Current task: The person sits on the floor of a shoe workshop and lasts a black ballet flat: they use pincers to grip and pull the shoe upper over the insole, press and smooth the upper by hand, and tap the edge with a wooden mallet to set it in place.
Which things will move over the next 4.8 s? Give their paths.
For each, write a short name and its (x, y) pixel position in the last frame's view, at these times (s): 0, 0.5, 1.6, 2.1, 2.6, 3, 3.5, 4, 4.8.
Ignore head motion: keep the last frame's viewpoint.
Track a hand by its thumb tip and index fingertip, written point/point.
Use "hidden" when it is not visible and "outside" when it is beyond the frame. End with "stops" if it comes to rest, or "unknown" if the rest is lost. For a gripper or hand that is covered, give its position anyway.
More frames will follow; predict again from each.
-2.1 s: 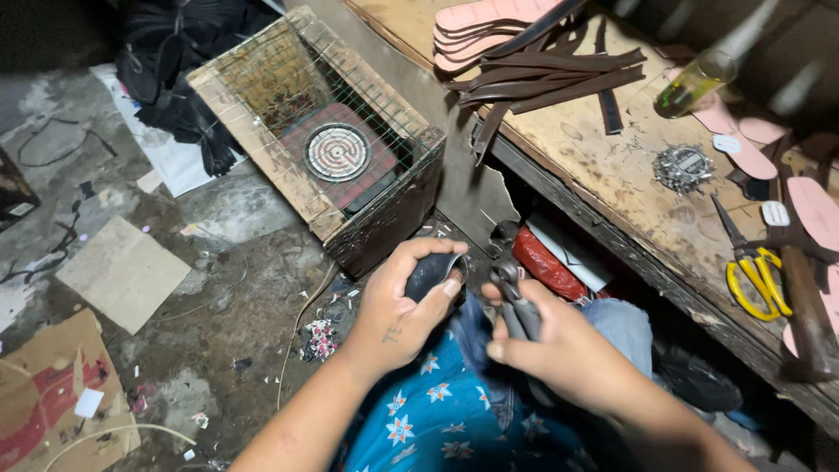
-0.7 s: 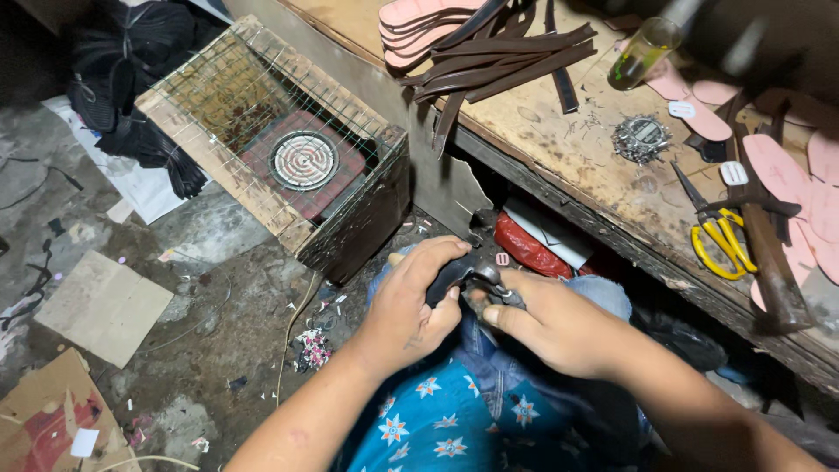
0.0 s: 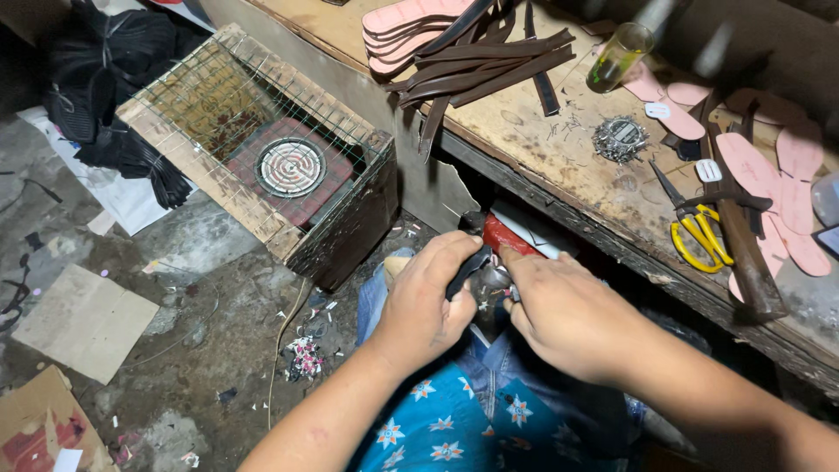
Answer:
black ballet flat on a wooden last: (459, 273) (435, 250) (429, 259) (451, 275) (406, 264) (407, 290) (422, 296) (427, 290) (412, 293)
grey-handled metal pincers: (497, 294) (474, 264) (469, 303) (496, 305) (439, 300) (446, 332) (466, 332) (470, 315) (445, 344)
left hand: (463, 289)/(473, 243) (446, 264)/(445, 222) (431, 261)/(435, 239) (457, 287)/(455, 259) (408, 275)/(410, 246) (413, 297)/(421, 273) (426, 308)/(425, 278) (429, 299)/(430, 272) (418, 294)/(418, 277)
right hand: (513, 306)/(503, 251) (463, 271)/(470, 252) (462, 326)/(456, 299) (499, 319)/(503, 293) (435, 316)/(442, 288) (436, 366)/(439, 361) (465, 357)/(460, 310) (456, 321)/(467, 306) (444, 367)/(441, 334)

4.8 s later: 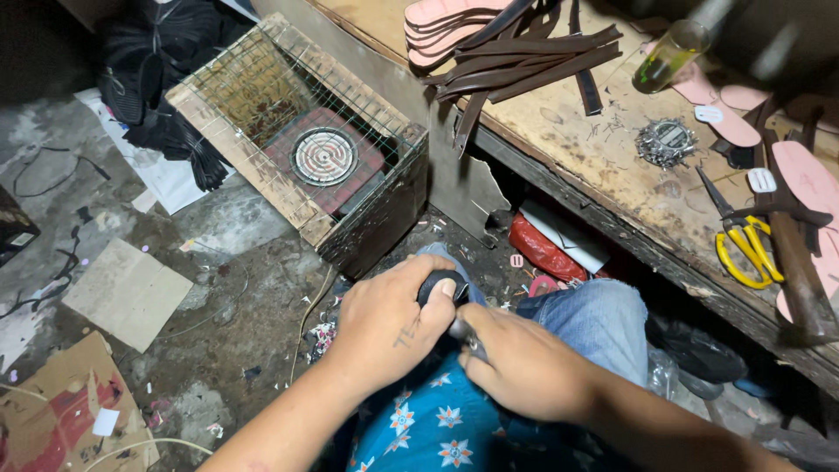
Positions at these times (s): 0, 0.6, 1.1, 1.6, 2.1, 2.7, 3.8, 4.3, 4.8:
black ballet flat on a wooden last: (442, 286) (449, 296) (448, 296) (443, 294) (443, 288) (440, 300) (443, 285) (491, 312) (488, 328)
grey-handled metal pincers: (471, 341) (490, 327) (478, 350) (474, 345) (480, 324) (464, 345) (472, 321) (486, 350) (489, 376)
left hand: (449, 287)/(449, 270) (456, 306)/(454, 276) (450, 310)/(454, 282) (451, 306)/(443, 281) (451, 300)/(448, 269) (444, 301)/(447, 285) (442, 289)/(437, 262) (471, 317)/(479, 290) (467, 331)/(473, 310)
right hand: (468, 364)/(466, 330) (480, 340)/(491, 327) (474, 397)/(478, 379) (466, 378)/(456, 341) (458, 324)/(473, 321) (453, 383)/(456, 371) (458, 327)/(470, 319) (488, 380)/(491, 363) (474, 385)/(462, 377)

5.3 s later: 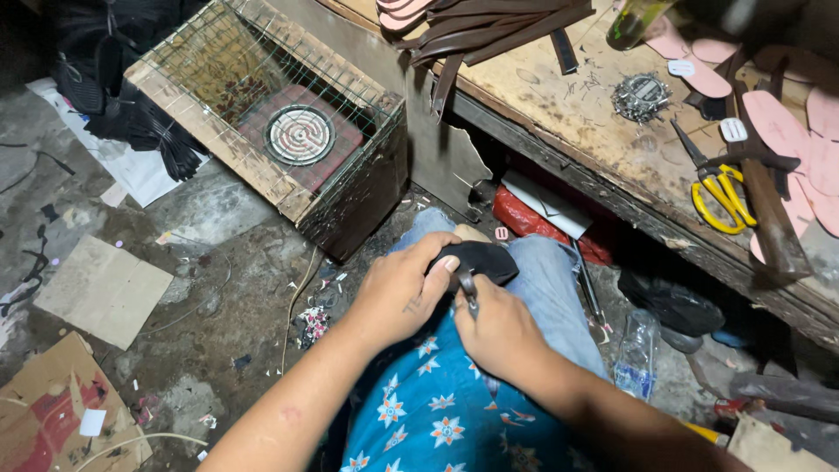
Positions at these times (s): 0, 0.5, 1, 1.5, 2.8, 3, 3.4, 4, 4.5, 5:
grey-handled metal pincers: (469, 296) (464, 306) (486, 328) (454, 302) (477, 321) (478, 316) (460, 298) (475, 310) (481, 306) (465, 292)
left hand: (452, 264)/(455, 242) (443, 266)/(453, 249) (446, 282)/(456, 258) (444, 273)/(452, 251) (444, 277)/(449, 252) (447, 284)/(450, 257) (443, 268)/(443, 247) (440, 275)/(434, 256) (443, 269)/(434, 256) (441, 265)/(423, 256)
right hand: (457, 297)/(467, 292) (457, 337)/(457, 311) (466, 335)/(455, 322) (463, 333)/(473, 312) (464, 332)/(454, 321) (473, 339)/(467, 325) (460, 319)/(468, 301) (455, 319)/(455, 314) (447, 303)/(458, 317) (441, 312)/(430, 290)

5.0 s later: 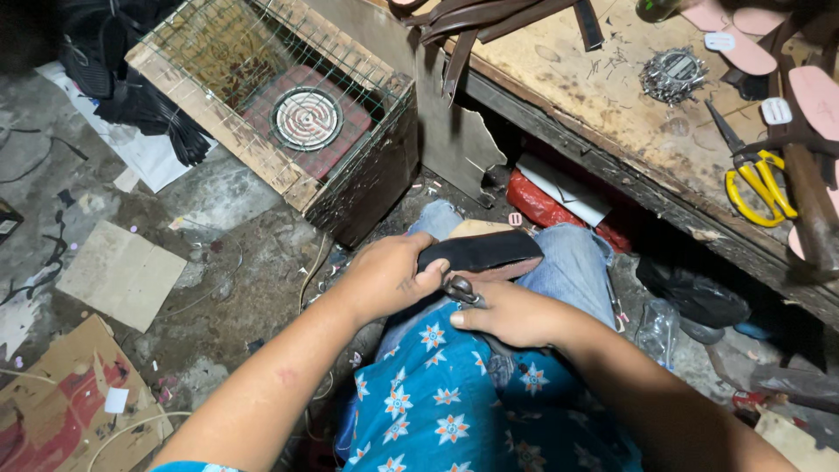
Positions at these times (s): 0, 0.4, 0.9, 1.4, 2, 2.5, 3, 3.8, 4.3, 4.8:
black ballet flat on a wooden last: (477, 253) (480, 249) (484, 247) (481, 278) (496, 255) (500, 250) (481, 245) (482, 251) (479, 254) (445, 228)
grey-handled metal pincers: (472, 299) (474, 290) (464, 309) (677, 185) (697, 158) stops
wooden-handled cobbler's hammer: (808, 189) (808, 189) (808, 189) (808, 189) (816, 175) (578, 271) (521, 248) (530, 227) (614, 227) (569, 244)
left hand: (446, 269)/(427, 257) (444, 269)/(428, 259) (455, 270)/(429, 273) (442, 291)/(426, 280) (467, 172)/(481, 182) (446, 174)/(473, 182) (440, 175)/(470, 180) (410, 153)/(467, 169) (472, 219)/(470, 199) (466, 251)/(466, 209)
right hand: (445, 319)/(434, 294) (455, 311)/(462, 308) (445, 329)/(452, 307) (638, 201)/(665, 187) (791, 184)/(833, 187) (568, 297)/(569, 289) (531, 276)/(546, 266) (520, 254)/(539, 239) (589, 252)/(593, 234) (570, 265)/(570, 216)

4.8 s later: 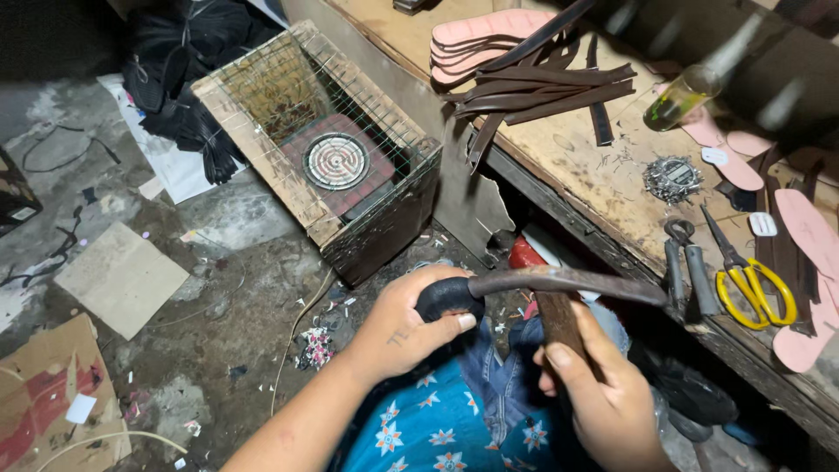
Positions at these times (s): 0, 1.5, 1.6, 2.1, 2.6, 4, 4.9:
black ballet flat on a wooden last: (450, 302) (546, 320) (538, 325) (562, 323) (510, 309) (525, 354) (548, 357)
wooden-handled cobbler's hammer: (562, 334) (825, 310) (817, 309) (813, 322) stops
left hand: (467, 326)/(471, 287) (557, 307)/(561, 278) (548, 306)/(553, 284) (521, 297)/(540, 290) (495, 308)/(523, 305) (516, 347)/(525, 325) (520, 360)/(507, 318)
right hand: (561, 354)/(565, 305) (804, 315)/(834, 277) (792, 317)/(820, 288) (574, 373)/(572, 355) (562, 393)/(551, 345) (584, 304)/(562, 272) (580, 311)/(543, 299)

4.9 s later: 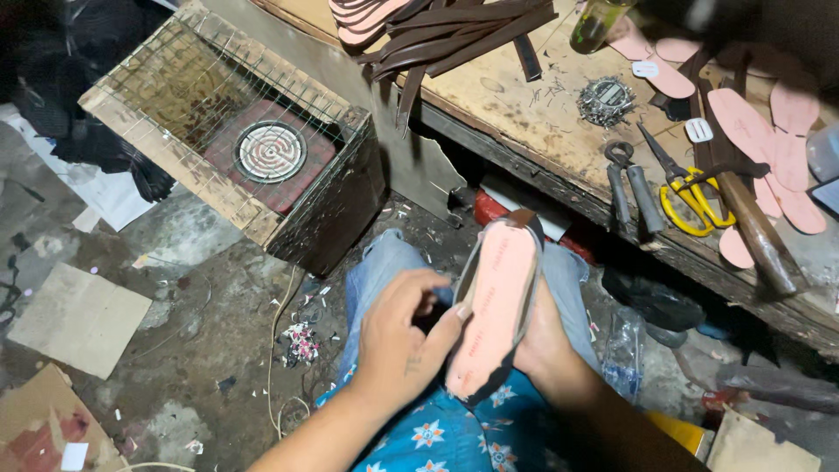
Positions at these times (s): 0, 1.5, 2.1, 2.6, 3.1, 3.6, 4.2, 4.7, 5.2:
black ballet flat on a wooden last: (496, 304) (475, 307) (426, 263) (410, 270) (419, 221) (453, 264) (466, 299) (428, 197) (430, 182)
grey-handled metal pincers: (628, 186) (628, 186) (628, 186) (643, 158) (536, 259) (518, 322) (547, 356) (473, 234) (477, 246)
left hand: (464, 314)/(445, 275) (500, 305)/(480, 216) (441, 302)/(420, 210) (425, 305)/(403, 217) (438, 256)/(407, 171) (452, 294)/(448, 214) (476, 336)/(490, 268) (442, 221)/(411, 143) (441, 210)/(414, 133)
right hand: (522, 251)/(485, 246) (509, 270)/(504, 248) (525, 240)/(537, 201) (614, 172)/(632, 156) (539, 284)/(512, 266) (531, 370)/(525, 356) (556, 395)/(547, 379) (456, 242)/(474, 219) (465, 246)/(453, 250)

